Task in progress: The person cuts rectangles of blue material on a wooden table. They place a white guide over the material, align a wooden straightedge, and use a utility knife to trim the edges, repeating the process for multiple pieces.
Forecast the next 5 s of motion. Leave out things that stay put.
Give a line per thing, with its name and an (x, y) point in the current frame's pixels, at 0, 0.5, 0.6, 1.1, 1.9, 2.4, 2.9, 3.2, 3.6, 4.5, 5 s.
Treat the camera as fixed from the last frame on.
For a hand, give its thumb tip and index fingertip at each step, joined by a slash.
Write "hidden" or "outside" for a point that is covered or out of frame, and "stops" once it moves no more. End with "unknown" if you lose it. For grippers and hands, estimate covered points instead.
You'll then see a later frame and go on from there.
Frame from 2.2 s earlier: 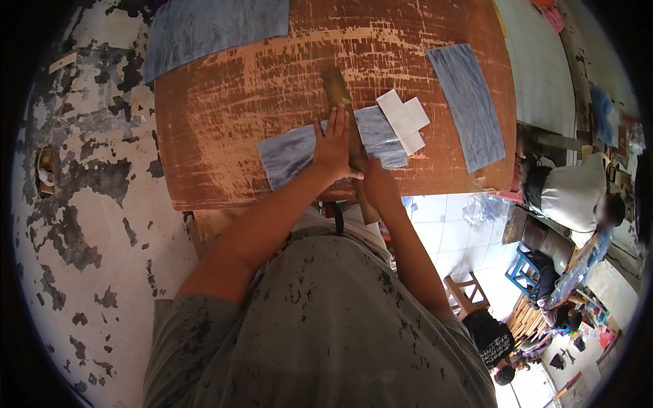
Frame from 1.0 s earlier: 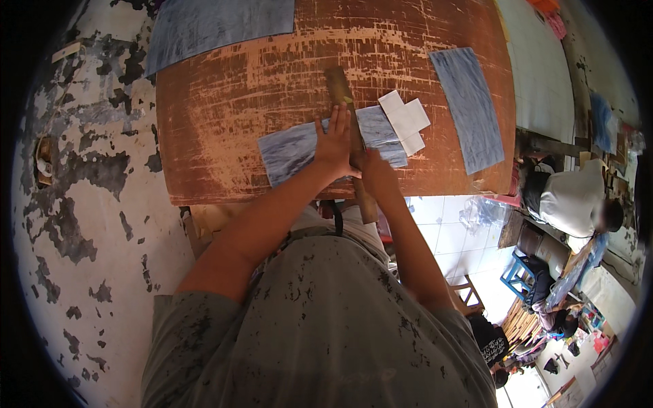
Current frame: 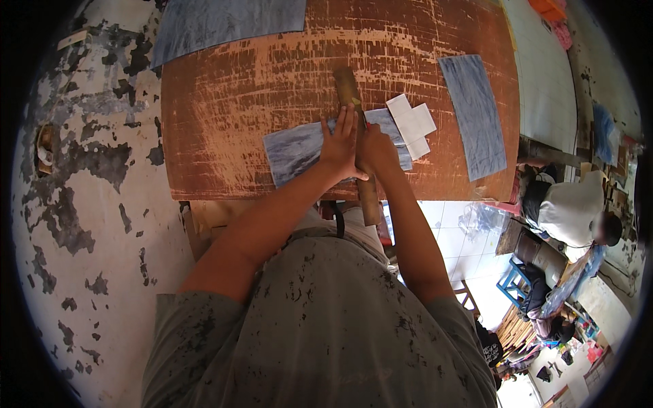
red utility knife: (366, 123) (380, 195) (382, 184) (369, 121) (376, 134) (368, 130) (380, 192) (376, 126) (369, 116) (380, 192) (373, 122)
right hand: (362, 139)/(371, 135) (380, 205)/(385, 205) (382, 191)/(388, 191) (364, 136)/(373, 133) (373, 145)/(381, 146) (363, 148)/(372, 141) (380, 202)/(386, 202) (373, 136)/(380, 140) (365, 123)/(373, 128) (377, 201)/(382, 201) (368, 132)/(377, 133)

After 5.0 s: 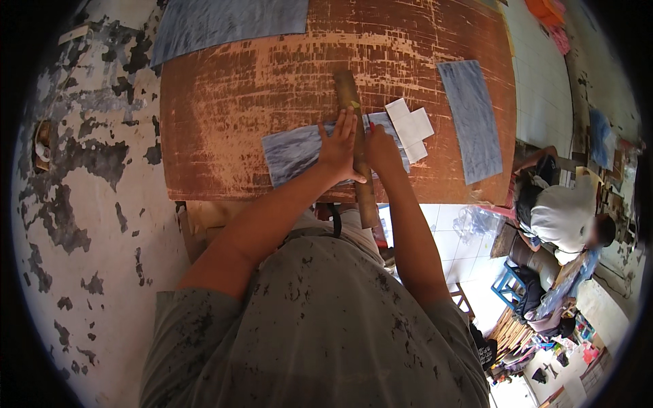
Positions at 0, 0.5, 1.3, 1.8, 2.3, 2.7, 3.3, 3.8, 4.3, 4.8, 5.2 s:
red utility knife: (371, 125) (367, 146) (372, 127) (369, 154) (382, 193) (368, 122) (375, 183) (381, 175) (367, 124) (376, 187) (381, 159)
right hand: (366, 135)/(374, 137) (359, 161)/(370, 155) (368, 133)/(375, 137) (364, 172)/(371, 167) (382, 195)/(386, 197) (365, 133)/(373, 132) (373, 193)/(377, 191) (378, 185)/(385, 186) (365, 131)/(373, 134) (373, 194)/(377, 192) (377, 170)/(383, 172)

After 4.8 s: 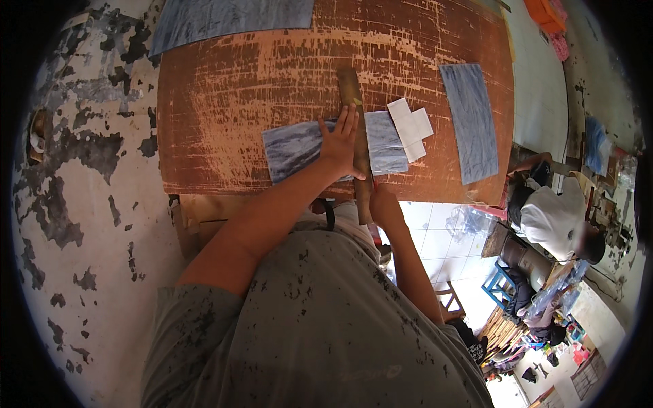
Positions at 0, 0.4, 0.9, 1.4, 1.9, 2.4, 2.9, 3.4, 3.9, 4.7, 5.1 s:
red utility knife: (374, 185) (380, 157) (367, 118) (373, 168) (377, 186) (367, 121) (373, 167) (378, 142) (366, 124) (389, 168) (369, 145)
blue marbled sheet: (316, 147) (315, 146) (316, 147) (315, 146) (315, 148) (314, 147) (314, 146) (315, 147) (312, 148) (306, 151) (299, 148)
right hand: (371, 191)/(375, 190) (377, 168)/(382, 170) (363, 127)/(372, 130) (370, 176)/(376, 174) (379, 189)/(383, 192) (364, 127)/(371, 131) (366, 177)/(374, 176) (376, 152)/(381, 158) (360, 138)/(369, 135) (384, 173)/(388, 176) (358, 147)/(372, 134)

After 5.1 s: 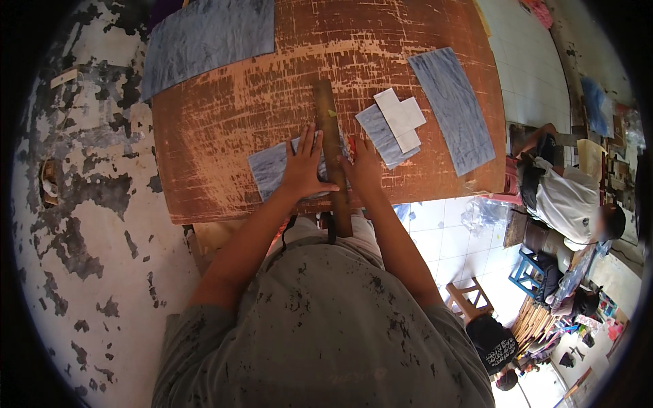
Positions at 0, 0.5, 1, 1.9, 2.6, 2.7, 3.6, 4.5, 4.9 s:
wooden straightedge: (333, 157) (327, 155) (325, 155) (325, 155) (300, 156) (300, 157) (297, 163) hidden hidden
red utility knife: (352, 153) (378, 107) (432, 107) (417, 171) (356, 173) (342, 176) (340, 168) (347, 153) (347, 153)
white T-shaped guide: (400, 118) (401, 113) (397, 117) (385, 151) (330, 154) (328, 153) stops
blue marbled sheet: (286, 167) (299, 166) (301, 168) (300, 166) (295, 162) (296, 163) (298, 168) hidden hidden
left hand: (337, 190)/(319, 132) (332, 186)/(304, 133) (335, 179)/(306, 148) (338, 163)/(298, 130) (301, 167)/(288, 141) (298, 171)/(295, 145) (304, 196)/(296, 150) unknown
right hand: (342, 157)/(354, 141) (365, 113)/(373, 115) (416, 118)/(432, 103) (394, 174)/(405, 165) (346, 176)/(361, 167) (336, 179)/(349, 164) (332, 171)/(344, 157) (340, 161)/(351, 147) (338, 161)/(350, 148)

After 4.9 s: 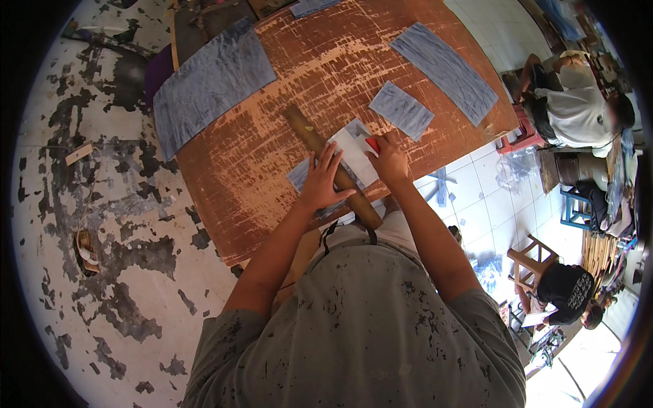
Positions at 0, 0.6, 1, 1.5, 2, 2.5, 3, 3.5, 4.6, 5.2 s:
red utility knife: (372, 144) (372, 145) (373, 144) (373, 144) (373, 144) (373, 144) (374, 144) (373, 159) stops
right hand: (368, 154)/(373, 138) (366, 155)/(373, 139) (367, 154)/(373, 139) (368, 154)/(373, 139) (368, 154)/(373, 139) (367, 154)/(372, 138) (367, 154)/(373, 137) (363, 172)/(373, 143) stops

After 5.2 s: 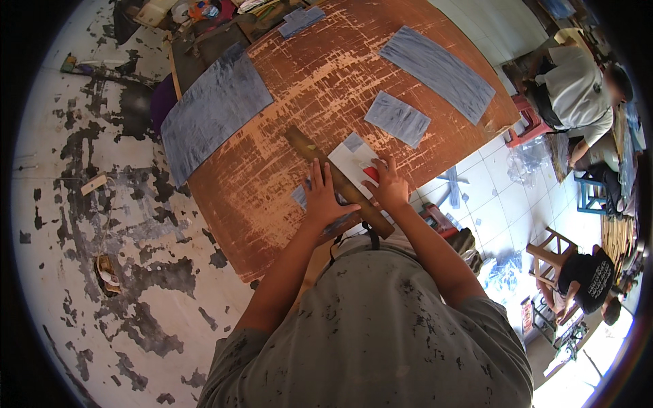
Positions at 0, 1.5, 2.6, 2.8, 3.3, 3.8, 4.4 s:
red utility knife: (371, 173) (353, 172) (340, 165) (354, 179) (379, 206) (344, 166) (353, 176)
white T-shaped guide: (353, 164) (336, 100) stops
right hand: (365, 184)/(374, 161) (354, 182)/(361, 178) (341, 174)/(351, 169) (356, 197)/(360, 186) (379, 217)/(390, 214) (342, 175)/(352, 171) (354, 190)/(361, 181)

